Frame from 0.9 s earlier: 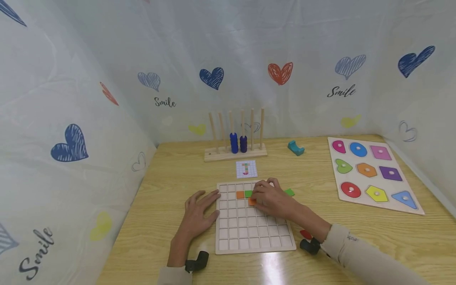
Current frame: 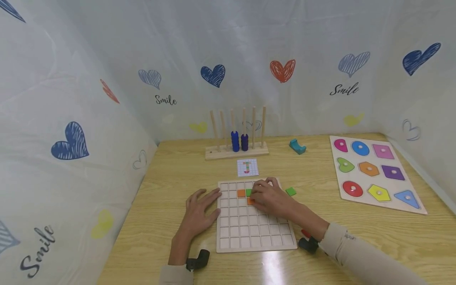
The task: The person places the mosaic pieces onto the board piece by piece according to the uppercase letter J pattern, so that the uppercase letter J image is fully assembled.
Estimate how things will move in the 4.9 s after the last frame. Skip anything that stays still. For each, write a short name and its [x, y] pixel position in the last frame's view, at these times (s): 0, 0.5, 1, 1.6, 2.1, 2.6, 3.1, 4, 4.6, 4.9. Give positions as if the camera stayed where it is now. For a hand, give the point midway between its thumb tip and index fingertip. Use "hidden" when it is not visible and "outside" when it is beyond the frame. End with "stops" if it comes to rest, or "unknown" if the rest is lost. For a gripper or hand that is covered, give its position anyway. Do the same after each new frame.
green square tile: [291, 192] hidden hidden [292, 191] [292, 191] [292, 192] [291, 191] [287, 193] [282, 195] [280, 197]
right hand: [250, 205] [260, 200] [277, 197] [289, 194] [291, 194] [292, 194] [291, 193] [285, 197] [281, 199] [279, 200]

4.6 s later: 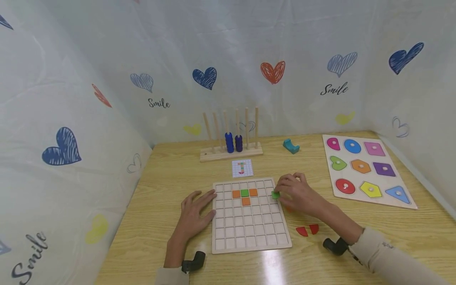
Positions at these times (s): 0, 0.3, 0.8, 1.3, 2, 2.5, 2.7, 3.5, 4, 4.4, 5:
green square tile: [276, 195] [273, 196] [269, 199] [264, 201] [257, 205] [253, 208] [251, 209] [248, 210] stops
right hand: [275, 199] [273, 199] [268, 202] [263, 204] [256, 209] [251, 211] [249, 212] [246, 214] [245, 215] [248, 212] [264, 206]

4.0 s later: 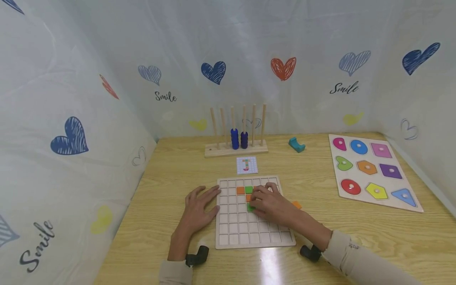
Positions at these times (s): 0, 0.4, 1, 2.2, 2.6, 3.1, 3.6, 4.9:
orange square tile: [296, 205] [296, 205] hidden [294, 204] [296, 205] [295, 206] [292, 204] [278, 206]
right hand: [250, 212] [253, 210] [269, 204] [292, 205] [294, 208] [295, 209] [292, 207] [278, 209]

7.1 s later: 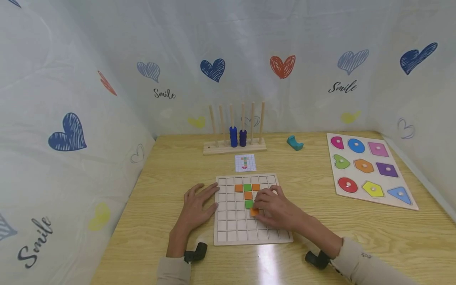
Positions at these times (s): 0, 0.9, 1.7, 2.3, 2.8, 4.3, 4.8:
right hand: [253, 215] [248, 218] [263, 215] [278, 214] [289, 215] [314, 230] [312, 228]

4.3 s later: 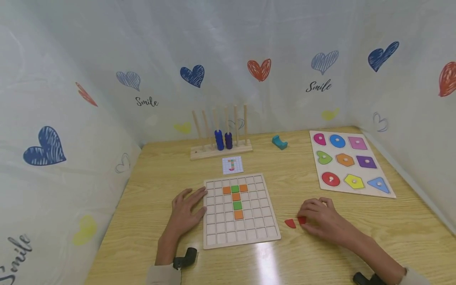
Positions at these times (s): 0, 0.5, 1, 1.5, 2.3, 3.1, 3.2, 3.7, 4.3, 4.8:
red quarter-circle tile: [302, 220] [301, 220] [301, 219] [292, 214] [278, 214] [263, 215] [261, 216] [254, 219] [245, 223] [240, 224]
right hand: [299, 226] [298, 224] [297, 223] [289, 219] [274, 219] [259, 220] [257, 221] [249, 223] [240, 226] [235, 229]

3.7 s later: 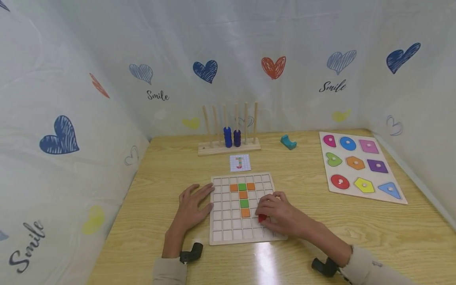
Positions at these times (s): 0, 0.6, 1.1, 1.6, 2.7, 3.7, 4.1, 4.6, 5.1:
red quarter-circle tile: [262, 218] [253, 221] [247, 223] stops
red quarter-circle tile: [298, 223] [298, 223] [298, 223] [298, 223] [298, 223] [300, 223] [298, 222] [290, 219] [279, 217]
right hand: [257, 222] [247, 225] [242, 227] [243, 227] [280, 223] [297, 228] [296, 227] [288, 223] [277, 223]

